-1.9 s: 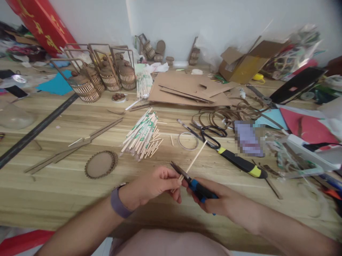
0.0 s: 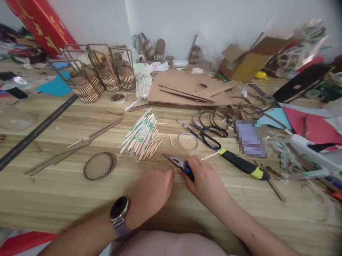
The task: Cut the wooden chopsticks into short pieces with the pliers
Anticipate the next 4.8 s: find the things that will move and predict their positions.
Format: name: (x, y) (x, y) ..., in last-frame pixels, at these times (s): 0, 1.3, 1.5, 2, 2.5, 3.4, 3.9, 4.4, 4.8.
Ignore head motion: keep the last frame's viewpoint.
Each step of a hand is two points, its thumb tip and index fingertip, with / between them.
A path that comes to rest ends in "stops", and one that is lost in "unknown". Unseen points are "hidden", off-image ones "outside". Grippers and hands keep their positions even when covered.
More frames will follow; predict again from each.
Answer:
blue-handled pliers: (185, 168) (196, 163) (196, 167) (187, 179) (179, 179) (212, 198) (205, 195) (200, 194) (199, 193)
wooden chopstick: (198, 161) (198, 157) (196, 159) (190, 162) (174, 154) (183, 165) (186, 170) (188, 175) (188, 175)
short wooden stick piece: hidden hidden hidden hidden hidden (175, 181) (176, 184) (177, 189) (177, 189)
left hand: (171, 174)/(169, 180) (163, 151)/(164, 153) (173, 161)/(173, 163) (176, 182)/(181, 186) (180, 172)/(179, 170) (184, 176)/(183, 185) (186, 182)/(182, 193) (189, 187)/(188, 198) (190, 187)/(187, 199)
right hand: (182, 169)/(185, 169) (187, 164)/(188, 165) (187, 169)/(185, 163) (186, 183)/(174, 162) (175, 182)/(172, 161) (208, 213)/(199, 206) (203, 211)/(192, 203) (197, 210)/(183, 205) (198, 212)/(184, 209)

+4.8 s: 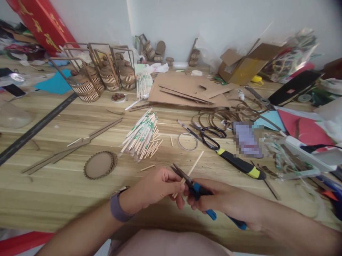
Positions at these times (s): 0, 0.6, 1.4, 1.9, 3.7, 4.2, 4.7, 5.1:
blue-handled pliers: (200, 191) (198, 190) (198, 188) (197, 187) (197, 158) (189, 168) (190, 168) (181, 170)
wooden chopstick: (189, 174) (189, 176) (187, 172) (188, 172) (190, 160) (180, 174) (178, 171) (174, 158)
short wooden stick piece: (178, 187) (179, 189) (178, 184) (178, 184) (173, 163) (173, 168) (174, 173) (173, 170)
left hand: (191, 185)/(188, 198) (192, 188)/(188, 201) (190, 178)/(187, 192) (191, 178)/(186, 192) (174, 165)/(173, 176) unknown
right hand: (199, 210)/(186, 206) (196, 207)/(190, 204) (194, 201)/(186, 195) (198, 203)/(190, 197) (189, 159)/(191, 163) (186, 175)/(177, 161) (182, 171)/(177, 158) (173, 177)/(174, 157)

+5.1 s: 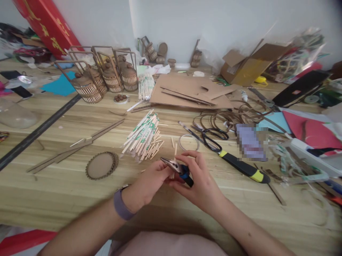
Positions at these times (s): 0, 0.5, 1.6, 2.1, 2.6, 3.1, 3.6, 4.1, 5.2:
blue-handled pliers: (182, 172) (201, 172) (201, 189) (201, 190) (197, 186) (198, 187) (198, 187) (206, 162) (184, 169)
wooden chopstick: (175, 160) (175, 160) (185, 178) (186, 178) (185, 174) (185, 174) (187, 174) (178, 159) (179, 171)
short wooden stick piece: (173, 172) (171, 168) (179, 184) (179, 184) (179, 178) (179, 178) (180, 178) (171, 164) hidden
left hand: (182, 165)/(179, 173) (183, 166)/(181, 174) (189, 184)/(189, 194) (191, 182)/(189, 195) (190, 178)/(185, 189) (190, 174)/(188, 189) (191, 176)/(189, 189) (175, 164)/(176, 174) (166, 180)/(170, 185)
right hand: (174, 179)/(175, 159) (189, 178)/(191, 174) (192, 200)/(187, 196) (197, 205)/(192, 199) (193, 197)/(192, 194) (193, 199)/(189, 193) (195, 199)/(192, 193) (196, 167)/(198, 167) (187, 171)/(188, 172)

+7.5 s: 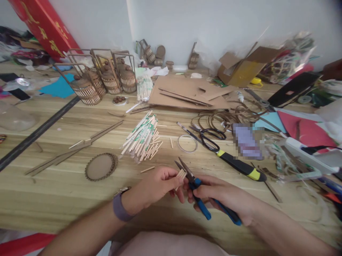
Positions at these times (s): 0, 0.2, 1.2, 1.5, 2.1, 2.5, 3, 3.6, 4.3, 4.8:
blue-handled pliers: (199, 188) (197, 188) (198, 184) (196, 179) (198, 181) (198, 179) (196, 174) (200, 148) (199, 156) (206, 152)
wooden chopstick: (182, 179) (182, 179) (183, 177) (181, 175) (183, 174) (182, 173) (182, 169) (172, 157) hidden hidden
short wooden stick piece: (178, 176) (179, 176) (179, 174) (178, 172) (179, 172) (178, 171) (179, 167) (169, 156) hidden hidden
left hand: (187, 176)/(187, 190) (187, 177)/(185, 193) (188, 176)/(181, 192) (186, 173)/(179, 189) (185, 177)/(183, 192) (182, 175)/(181, 190) (182, 171)/(187, 183) (173, 158)/(177, 165) (153, 143)/(157, 148) (145, 149)/(140, 152)
right hand: (194, 195)/(185, 189) (193, 194)/(186, 189) (182, 189)/(187, 197) (184, 185)/(183, 192) (188, 186)/(183, 180) (188, 183)/(181, 180) (191, 181)/(188, 182) (187, 151)/(190, 156) (187, 159)/(188, 161) (192, 154)/(192, 156)

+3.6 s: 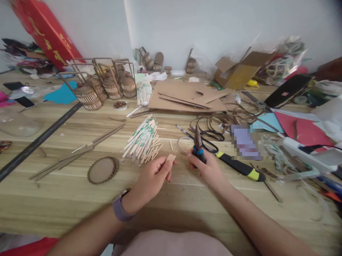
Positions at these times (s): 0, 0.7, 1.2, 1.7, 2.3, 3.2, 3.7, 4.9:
blue-handled pliers: (199, 149) (199, 157) (205, 153) (204, 151) (204, 150) (215, 149) (212, 154) (273, 166)
short wooden stick piece: (169, 158) hidden hidden hidden hidden (170, 171) (177, 177) hidden
green-printed chopstick wrapper: hidden hidden hidden hidden hidden (198, 153) (195, 162) hidden
left hand: (173, 159)/(177, 166) (153, 146)/(157, 150) (145, 152)/(141, 155) (144, 153)/(141, 157) (146, 152)/(141, 156) (177, 174)/(175, 179) (181, 180)/(174, 194) (146, 143)/(151, 151)
right hand: (187, 153)/(190, 158) (187, 161)/(188, 163) (191, 155)/(192, 158) (191, 155)/(193, 157) (192, 155)/(193, 156) (201, 146)/(201, 150) (198, 152)/(197, 161) (261, 167)/(273, 172)

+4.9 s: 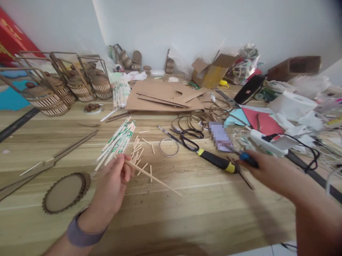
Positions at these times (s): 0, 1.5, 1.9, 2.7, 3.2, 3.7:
blue-handled pliers: (245, 157) (186, 156) (177, 164) (167, 180) (188, 192) (189, 202)
short wooden stick piece: hidden (147, 166) (161, 181) (157, 182) (154, 183) (160, 198)
wooden chopstick: (152, 178) (175, 153) (169, 158) (152, 156) (158, 158) (170, 172)
wooden chopstick: (154, 179) (160, 167) stops
left hand: (122, 151)/(129, 159) (152, 173)/(153, 181) (165, 181)/(168, 198) (160, 176)/(163, 184) (161, 178)/(165, 186) (167, 194)/(173, 202)
right hand: (236, 159)/(245, 162) (172, 160)/(175, 163) (162, 172)/(167, 177) (159, 190)/(156, 173) (180, 206)/(177, 202) (192, 224)/(181, 216)

